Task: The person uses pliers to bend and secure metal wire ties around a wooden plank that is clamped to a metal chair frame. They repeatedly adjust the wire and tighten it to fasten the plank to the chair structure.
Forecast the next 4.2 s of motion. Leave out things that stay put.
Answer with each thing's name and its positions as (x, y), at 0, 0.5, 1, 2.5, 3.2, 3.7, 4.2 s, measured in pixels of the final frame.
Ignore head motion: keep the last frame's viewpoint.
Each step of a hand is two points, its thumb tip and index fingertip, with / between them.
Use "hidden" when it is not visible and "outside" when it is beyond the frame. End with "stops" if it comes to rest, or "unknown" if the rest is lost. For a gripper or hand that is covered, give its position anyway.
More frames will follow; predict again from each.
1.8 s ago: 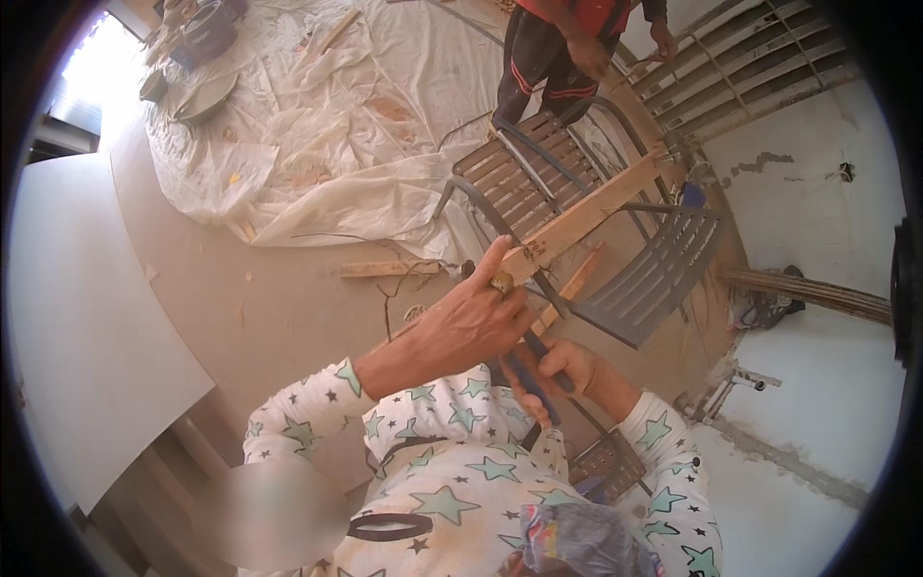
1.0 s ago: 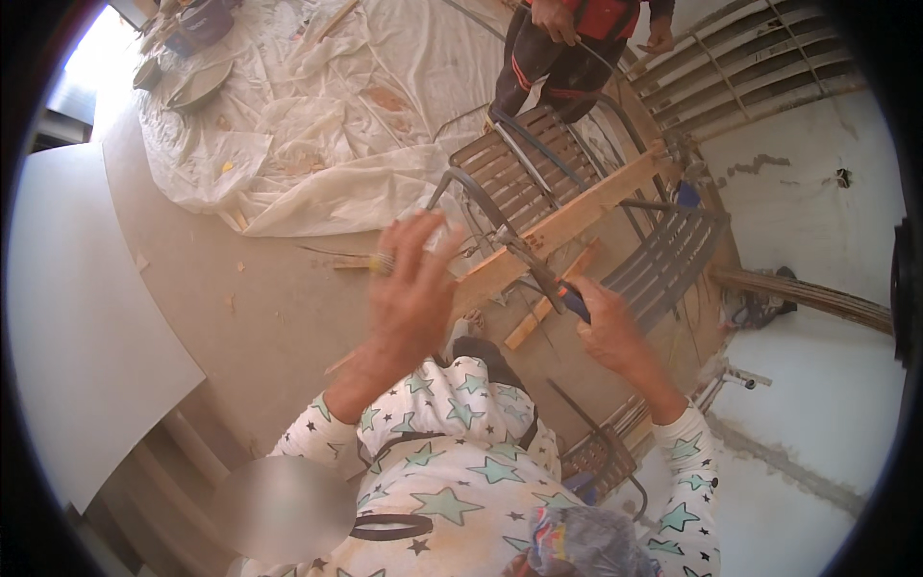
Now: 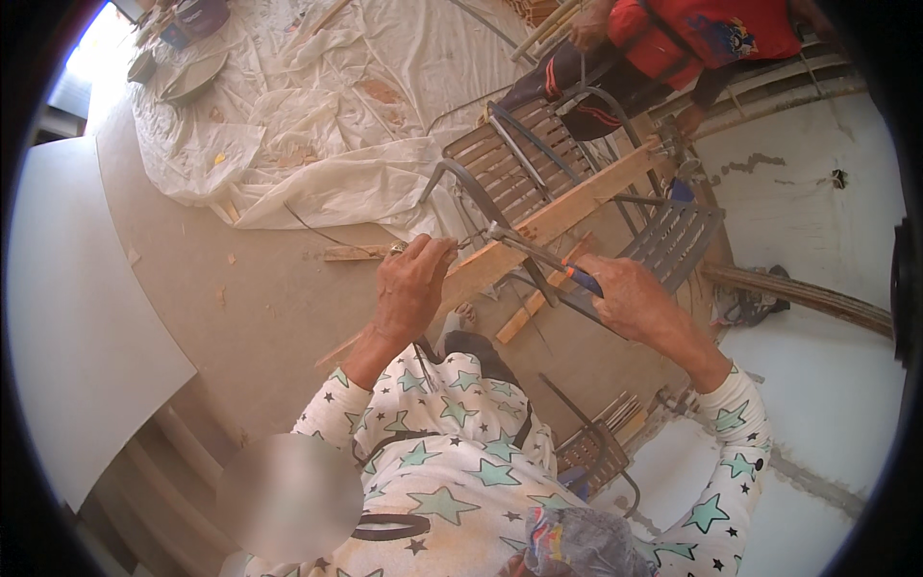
blue-handled pliers: (548, 260) (546, 265) (531, 311) (494, 321) (488, 291) (484, 305) (487, 322)
long twisted metal wire: (459, 245) (456, 252) (445, 247) (431, 274) (427, 265) (427, 242) (425, 253)
left hand: (450, 257)/(451, 245) (454, 259)/(449, 258) (449, 258)/(440, 260) (452, 274)/(455, 254) (450, 256)/(446, 257) (430, 253)/(434, 260) (424, 259)/(437, 254)
right hand: (596, 293)/(586, 273) (593, 300)/(587, 284) (561, 356)/(540, 349) (522, 363)/(486, 354) (517, 338)/(515, 284) (519, 365)/(484, 328) (525, 377)/(467, 352)

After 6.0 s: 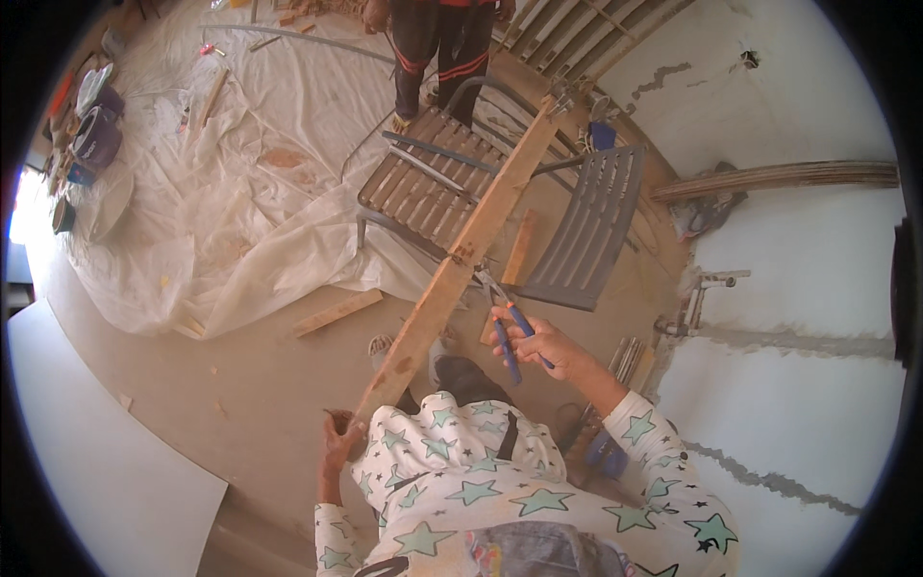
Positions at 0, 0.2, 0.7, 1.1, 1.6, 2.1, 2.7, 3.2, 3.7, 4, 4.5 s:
blue-handled pliers: (505, 313) (505, 300) (508, 285) (511, 277) (503, 262) (495, 276) (501, 291) (488, 308) (504, 344) (521, 267) (506, 240)
right hand: (518, 353)/(499, 315) (533, 346)/(509, 309) (537, 309)/(518, 280) (524, 290)/(526, 268) (514, 279)/(525, 262) (517, 287)/(514, 272) (519, 322)/(517, 308) (491, 340)/(480, 329) (538, 376)/(497, 368) (555, 298)/(535, 263) (529, 236)/(521, 212)

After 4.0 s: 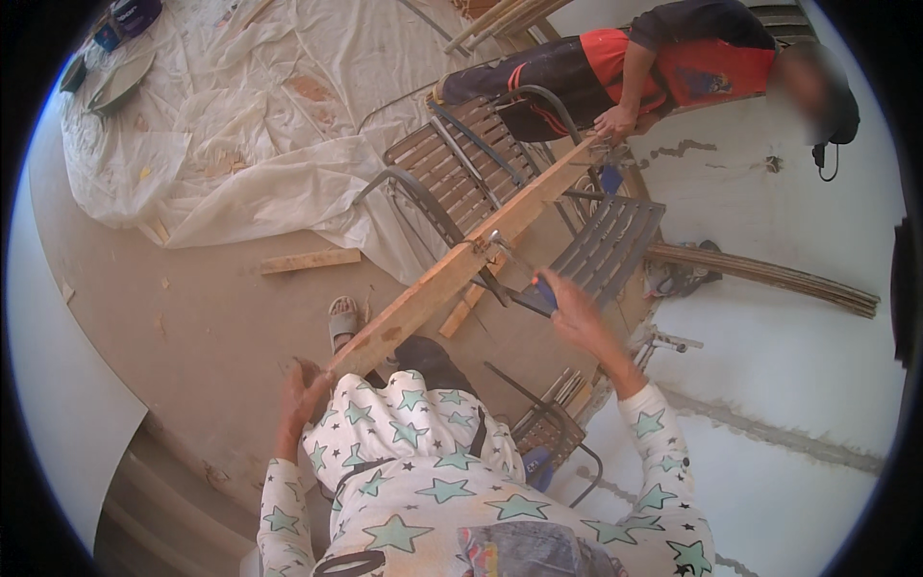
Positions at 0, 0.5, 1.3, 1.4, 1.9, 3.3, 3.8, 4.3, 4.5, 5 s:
blue-handled pliers: (531, 274) (526, 244) (527, 225) (526, 224) (525, 230) (521, 240) (520, 232) (522, 235) (525, 240) (523, 263)
right hand: (554, 314)/(545, 275) (548, 248)/(551, 223) (545, 236)/(544, 202) (544, 236)/(542, 203) (552, 236)/(546, 226) (557, 248)/(547, 227) (538, 242)/(544, 227) (547, 243)/(550, 226) (558, 250)/(558, 235) (548, 292)/(547, 287)

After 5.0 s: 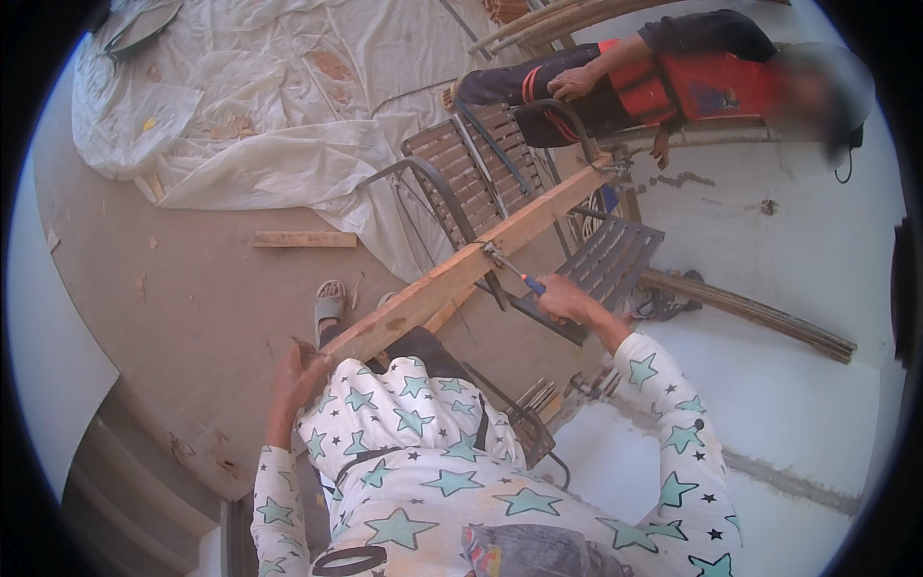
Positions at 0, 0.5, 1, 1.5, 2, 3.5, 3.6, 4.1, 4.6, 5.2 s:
blue-handled pliers: (522, 276) (503, 293) (473, 293) (504, 297) (472, 308) (393, 253) (393, 251) (447, 298) (447, 311) (428, 260)
long twisted metal wire: (303, 345) (300, 348) (287, 353) (293, 348) (294, 352) (280, 336) (281, 334) (279, 342) (281, 345) (288, 340)
long wooden plank: (479, 254) (487, 252) (477, 252) (483, 250) (476, 260) (468, 236) (470, 239) (463, 245) stops
short metal wire tie: (485, 247) (482, 250) (470, 253) (491, 249) (469, 261) (443, 235) (446, 236) (463, 253) (449, 263) (459, 254)
left hand: (327, 361)/(309, 356) (325, 365)/(307, 358) (317, 369)/(300, 360) (319, 365)/(302, 357) (319, 367)/(303, 362) (301, 350)/(291, 348) (301, 348)/(291, 345) (302, 356)/(291, 354) (304, 361)/(292, 357) (311, 354)/(298, 351)
right hand: (544, 305)/(543, 301) (510, 321)/(510, 312) (470, 314)/(479, 300) (502, 318)/(489, 315) (464, 336)/(463, 328) (369, 264)/(363, 253) (364, 258)/(359, 247) (439, 315)/(414, 310) (451, 351)/(433, 332) (403, 315)/(382, 288)

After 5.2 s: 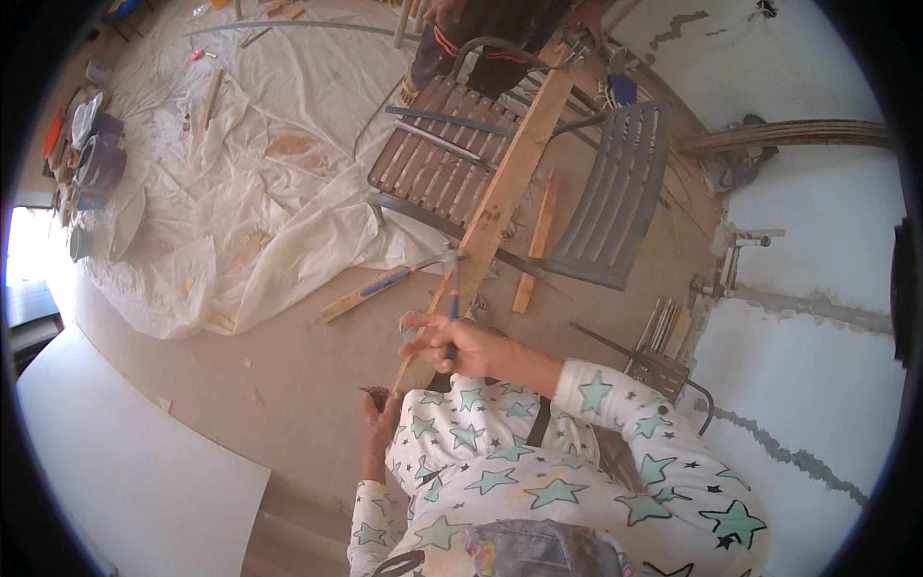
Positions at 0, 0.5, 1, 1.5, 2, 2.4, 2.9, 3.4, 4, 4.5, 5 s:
blue-handled pliers: (433, 277) (372, 326) (418, 336) (428, 343) (696, 294) (741, 295) (735, 293) (753, 301) (813, 335) (757, 295) (749, 257)
long twisted metal wire: (372, 391) (368, 391) (380, 347) (384, 337) (393, 328) (392, 322) (393, 330) (399, 326) (404, 326) (357, 355) (297, 366)
long wooden plank: (487, 231) (481, 231) (509, 181) (515, 183) (513, 204) (517, 203) (521, 196) (523, 192) (521, 200) (502, 223) (502, 223)
left hand: (395, 394)/(387, 395) (389, 395)/(383, 395) (404, 352)/(391, 350) (407, 339)/(393, 340) (416, 328)/(406, 334) (414, 320)/(403, 328) (416, 325)/(405, 334) (423, 326)/(414, 332) (426, 326)/(421, 330) (350, 332)/(348, 330) (290, 355)/(292, 355)
right hand: (432, 338)/(408, 321) (434, 353)/(426, 349) (465, 368)/(456, 367) (491, 359)/(478, 350) (672, 329)/(675, 298) (694, 340)/(712, 285) (693, 344)/(711, 290) (722, 339)/(730, 286) (763, 356)/(788, 300) (721, 331)/(731, 285) (710, 308)/(717, 267)

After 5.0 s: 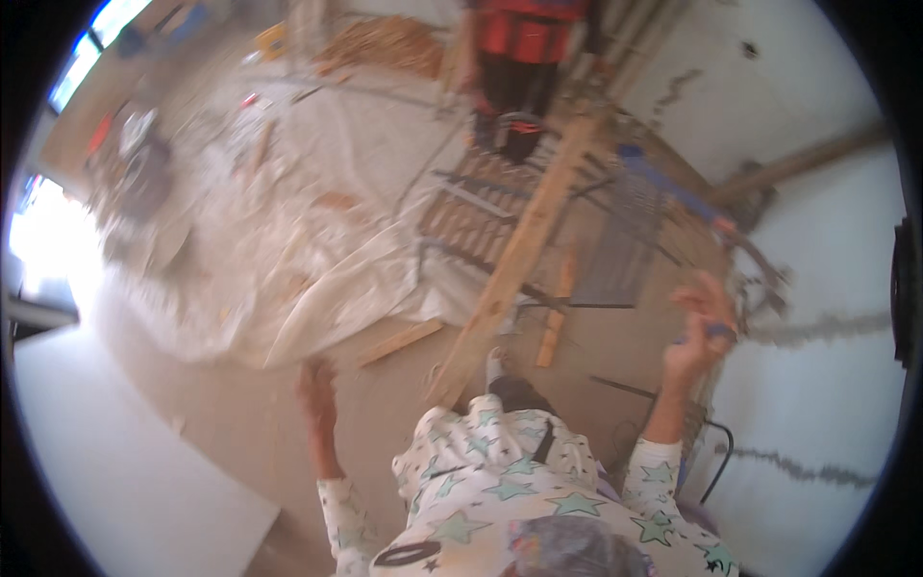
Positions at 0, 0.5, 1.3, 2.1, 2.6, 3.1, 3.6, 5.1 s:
blue-handled pliers: (728, 260) (678, 280) (556, 259) (557, 239) (597, 227) (616, 255) (569, 311) (552, 323)
long twisted metal wire: (329, 375) (337, 345) (337, 327) (333, 380) (353, 343) (339, 345) (335, 355) (381, 348)
left hand: (325, 363)/(326, 364) (309, 332)/(319, 335) (339, 325)/(345, 316) (340, 381)/(341, 375) (315, 339)/(336, 331) (330, 360)/(330, 333) (337, 364)/(336, 345) (355, 353)/(374, 332)
right hand: (699, 310)/(702, 275) (666, 310)/(665, 272) (585, 309)/(575, 288) (547, 297)/(544, 288) (584, 293)/(575, 281) (603, 310)/(593, 303) (568, 339)/(563, 334) (489, 361)/(482, 324)

